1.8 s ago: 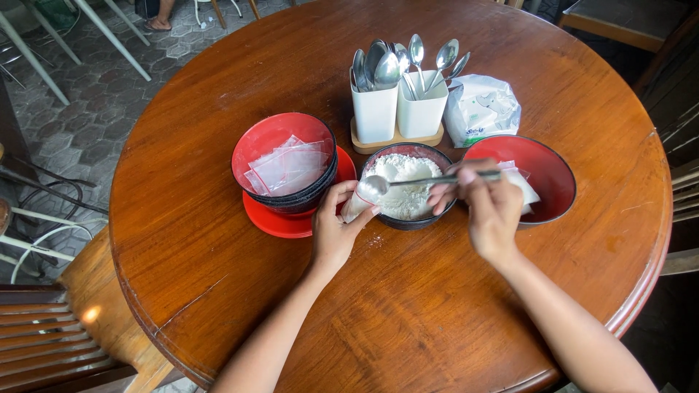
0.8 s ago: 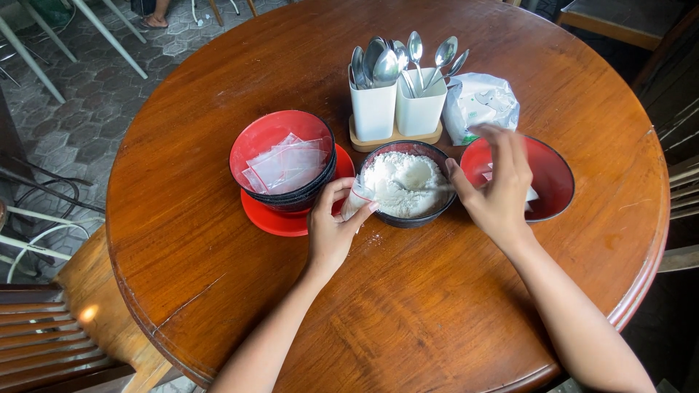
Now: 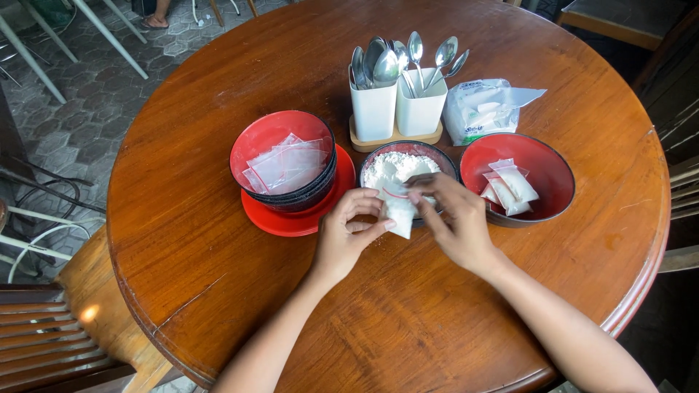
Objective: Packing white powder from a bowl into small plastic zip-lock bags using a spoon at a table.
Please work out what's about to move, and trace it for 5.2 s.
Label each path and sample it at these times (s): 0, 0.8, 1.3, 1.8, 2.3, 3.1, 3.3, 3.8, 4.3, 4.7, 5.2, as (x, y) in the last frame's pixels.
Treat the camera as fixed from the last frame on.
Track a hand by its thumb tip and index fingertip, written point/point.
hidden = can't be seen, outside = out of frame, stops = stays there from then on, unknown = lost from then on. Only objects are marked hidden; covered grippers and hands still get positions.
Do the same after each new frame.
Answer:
small long-handled metal spoon: (436, 193) (436, 193) (436, 193) (436, 193) (436, 193) (436, 193) (436, 193) (436, 193) (432, 195) (427, 186) (432, 176)
small zip-lock bag of white powder: (399, 213) (397, 220) (400, 222) (392, 223) (396, 222) (391, 212) (382, 214) (372, 209) (355, 196) stops
left hand: (392, 226)/(377, 193) (406, 245)/(397, 213) (402, 236)/(401, 217) (401, 237)/(401, 222) (409, 246)/(405, 235) (415, 251)/(382, 193) (404, 232)/(375, 192) (394, 220)/(370, 180) (374, 203)/(353, 173) stops
right hand: (409, 195)/(408, 193) (410, 207)/(404, 208) (410, 203)/(404, 203) (408, 205)/(404, 210) (411, 198)/(407, 201) (406, 206)/(406, 203) (399, 210)/(394, 205) (399, 218)/(391, 208) (452, 201)/(467, 181) (423, 188)/(416, 180) (451, 170)/(443, 175)

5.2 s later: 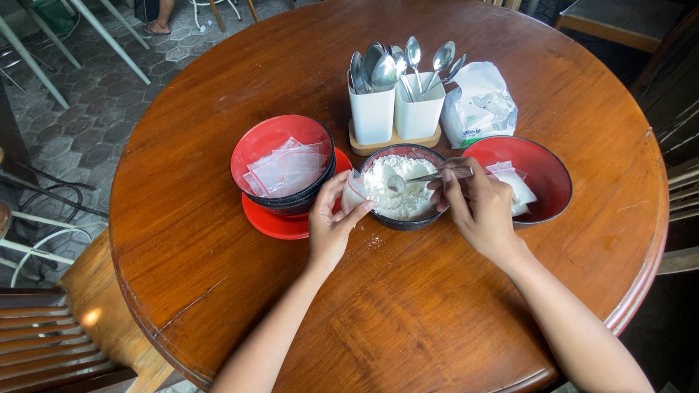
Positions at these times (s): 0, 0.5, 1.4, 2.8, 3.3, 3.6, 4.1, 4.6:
small long-handled metal spoon: (429, 178) (426, 174) (462, 153) (433, 185) (423, 177) (434, 168) (456, 157) (418, 198)
right hand: (448, 172)/(441, 177) (442, 161)/(434, 165) (503, 137)/(489, 141) (460, 188)/(448, 182) (444, 166)/(432, 172) (464, 154)/(451, 158) (496, 142)/(482, 146) (444, 198)/(430, 195)

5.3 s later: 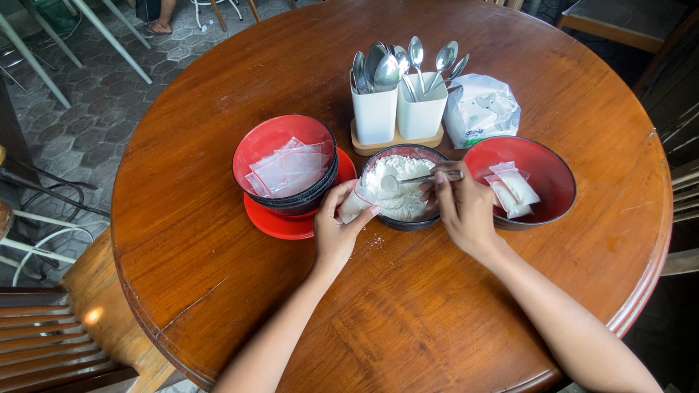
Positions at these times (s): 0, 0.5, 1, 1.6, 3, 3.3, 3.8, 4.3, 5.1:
small long-handled metal spoon: (422, 180) (430, 172) (427, 173) (455, 159) (438, 177) (420, 182) (427, 174) (425, 175) (427, 187)
right hand: (442, 174)/(434, 176) (461, 158)/(448, 163) (453, 160)/(441, 164) (497, 144)/(483, 148) (465, 176)/(450, 174) (437, 174)/(429, 178) (450, 162)/(438, 165) (449, 161)/(439, 165) (452, 182)/(439, 185)

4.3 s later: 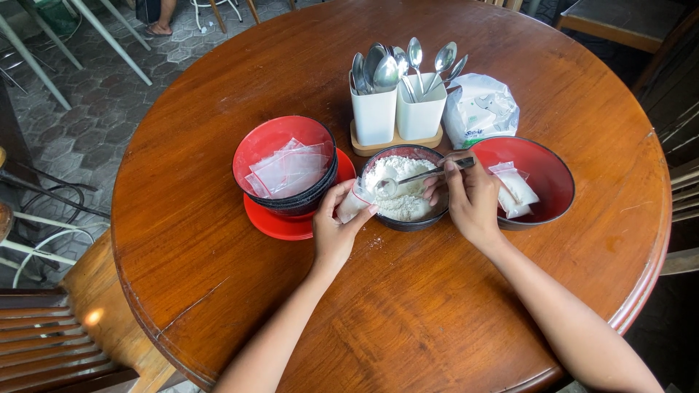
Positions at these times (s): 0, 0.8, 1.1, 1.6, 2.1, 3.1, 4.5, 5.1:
small long-handled metal spoon: (425, 176) (426, 187) (420, 200) (427, 180) (433, 201) stops
small zip-lock bag of white powder: (354, 202) (357, 202) (356, 203) (354, 204) (367, 216) (399, 230) (395, 228) (378, 229)
left hand: (378, 208)/(355, 181) (381, 210)/(356, 182) (380, 210)/(356, 182) (378, 210)/(354, 181) (392, 223)/(362, 192) (412, 242)/(406, 221) (409, 251)/(402, 224) (391, 219)/(387, 212)
right hand: (449, 161)/(439, 165) (452, 182)/(439, 185) (445, 205)/(434, 196) (435, 173)/(438, 169) (385, 221)/(384, 207) (411, 213)/(405, 216) (417, 209)/(405, 187) (398, 213)/(395, 201)

